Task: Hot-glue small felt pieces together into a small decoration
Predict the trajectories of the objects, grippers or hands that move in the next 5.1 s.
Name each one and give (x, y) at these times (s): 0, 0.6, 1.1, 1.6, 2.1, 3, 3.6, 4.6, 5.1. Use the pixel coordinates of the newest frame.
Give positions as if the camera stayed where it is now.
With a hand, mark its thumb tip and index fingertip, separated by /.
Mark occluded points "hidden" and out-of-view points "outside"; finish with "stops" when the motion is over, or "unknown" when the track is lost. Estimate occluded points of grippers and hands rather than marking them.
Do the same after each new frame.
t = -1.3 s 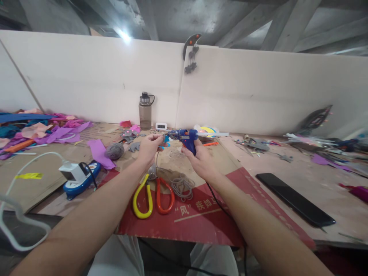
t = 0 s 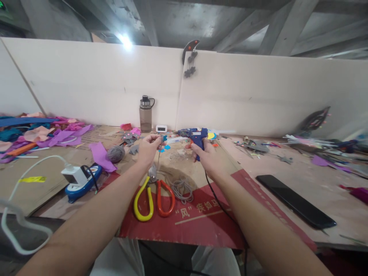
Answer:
blue hot glue gun: (196, 137) (194, 154) stops
small teal felt decoration: (164, 138) (171, 143) (178, 146) (179, 149) (178, 149) (181, 151) (181, 152) (161, 136) (155, 132)
left hand: (163, 137)/(162, 138) (172, 145)/(174, 144) (176, 148)/(178, 146) (179, 148)/(179, 148) (178, 147)/(177, 148) (180, 149)/(179, 150) (180, 148)/(179, 148) (158, 136)/(156, 137) (153, 131)/(151, 134)
right hand: (193, 144)/(192, 142) (187, 147)/(192, 148) (182, 148)/(183, 148) (183, 148)/(183, 150) (182, 149)/(181, 155) (184, 148)/(185, 150) (183, 149)/(184, 152) (172, 164)/(167, 169) (194, 152)/(198, 156)

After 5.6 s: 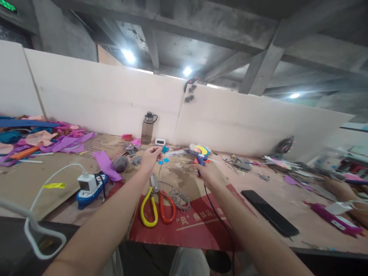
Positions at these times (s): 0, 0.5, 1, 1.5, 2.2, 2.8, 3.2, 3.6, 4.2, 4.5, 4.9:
blue hot glue gun: (193, 162) (191, 154) (188, 158) stops
small teal felt decoration: (164, 150) (168, 152) (170, 154) stops
left hand: (163, 148)/(162, 150) (166, 151)/(165, 153) (169, 152)/(167, 155) stops

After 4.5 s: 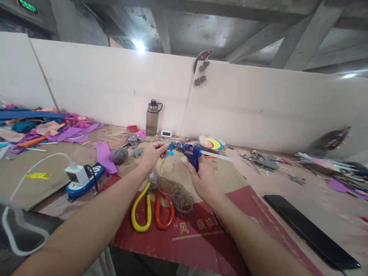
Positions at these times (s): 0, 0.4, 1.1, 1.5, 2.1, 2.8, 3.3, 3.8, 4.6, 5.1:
blue hot glue gun: (191, 152) (193, 151) (196, 158) hidden hidden hidden hidden hidden hidden hidden
small teal felt decoration: (171, 146) (172, 147) (174, 147) (179, 156) (183, 154) (184, 156) (183, 159) (185, 160) (184, 162) (184, 163)
left hand: (169, 145)/(169, 147) (170, 146)/(170, 148) (170, 146)/(170, 148) (178, 155)/(179, 155) (181, 152)/(180, 155) (185, 155)/(182, 158) (185, 156)/(182, 159) (185, 155)/(183, 160) (185, 157)/(182, 160) (187, 160)/(185, 162)
right hand: (189, 162)/(189, 152) (190, 162)/(190, 152) (192, 161)/(194, 163) (185, 159)/(190, 159) (185, 157)/(185, 158) (185, 158)/(187, 163) (185, 158)/(188, 161) (188, 158)/(188, 158) (188, 159)/(187, 158) (188, 160)/(186, 162)

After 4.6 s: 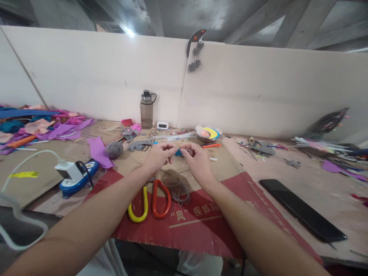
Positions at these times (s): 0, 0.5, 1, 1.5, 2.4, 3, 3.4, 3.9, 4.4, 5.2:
blue hot glue gun: hidden hidden (194, 159) (191, 157) (187, 141) (185, 142) (185, 143) (185, 143) (193, 141) (192, 152)
small teal felt decoration: (178, 153) (179, 154) (158, 137) (156, 135) (160, 138) (163, 139) (163, 139) (163, 140) (163, 139) (171, 143)
left hand: (179, 148)/(177, 151) (181, 151)/(179, 153) (157, 135)/(155, 136) (156, 133)/(152, 136) unknown
right hand: (183, 149)/(181, 149) (182, 151)/(181, 153) (167, 168)/(165, 174) (192, 162)/(195, 164) (183, 152)/(182, 146) (182, 153)/(180, 145) (182, 154)/(180, 145) (181, 154)/(180, 144) (187, 150)/(188, 146) (190, 152)/(191, 153)

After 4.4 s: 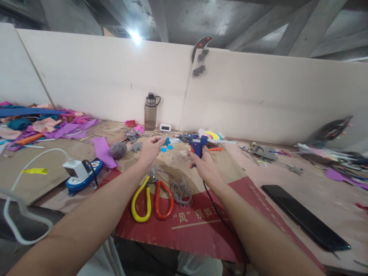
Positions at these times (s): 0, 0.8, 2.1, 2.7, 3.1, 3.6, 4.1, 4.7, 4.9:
blue hot glue gun: (197, 143) (195, 155) hidden hidden hidden hidden hidden hidden hidden
small teal felt decoration: (167, 141) (175, 145) (181, 155) (184, 157) (182, 160) (181, 157) (182, 160) (148, 136) (147, 131)
left hand: (167, 138)/(165, 141) (173, 145)/(174, 145) (182, 153)/(180, 154) (184, 152)/(186, 155) (184, 157)/(184, 157) (184, 155)/(183, 156) (184, 158)/(184, 159) (148, 133)/(147, 134) (145, 131)/(144, 131)
right hand: (190, 152)/(191, 149) (193, 155)/(194, 155) (185, 152)/(185, 154) (188, 154)/(189, 156) (186, 156)/(186, 157) (186, 154)/(184, 154) (185, 156)/(185, 157) (182, 164)/(174, 167) (189, 156)/(184, 163)

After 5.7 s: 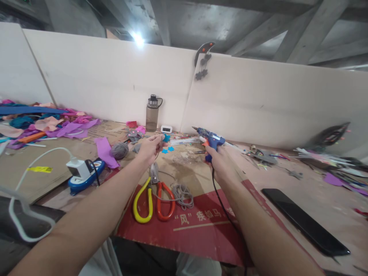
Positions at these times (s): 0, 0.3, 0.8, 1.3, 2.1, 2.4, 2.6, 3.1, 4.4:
blue hot glue gun: (212, 140) (202, 142) (194, 145) (193, 145) (192, 146) (192, 146) (193, 145) (192, 146) (203, 163)
small teal felt decoration: (166, 138) (168, 140) (171, 143) (171, 143) (171, 144) (171, 144) (172, 144) stops
left hand: (166, 136)/(164, 138) (167, 138)/(166, 140) (171, 140)/(169, 143) (171, 140)/(169, 143) (172, 141)/(169, 144) (172, 141)/(169, 143) (172, 141)/(169, 144) (172, 140)/(169, 144) (174, 147)/(176, 147)
right hand: (207, 147)/(207, 146) (197, 150)/(197, 144) (190, 155)/(191, 145) stops

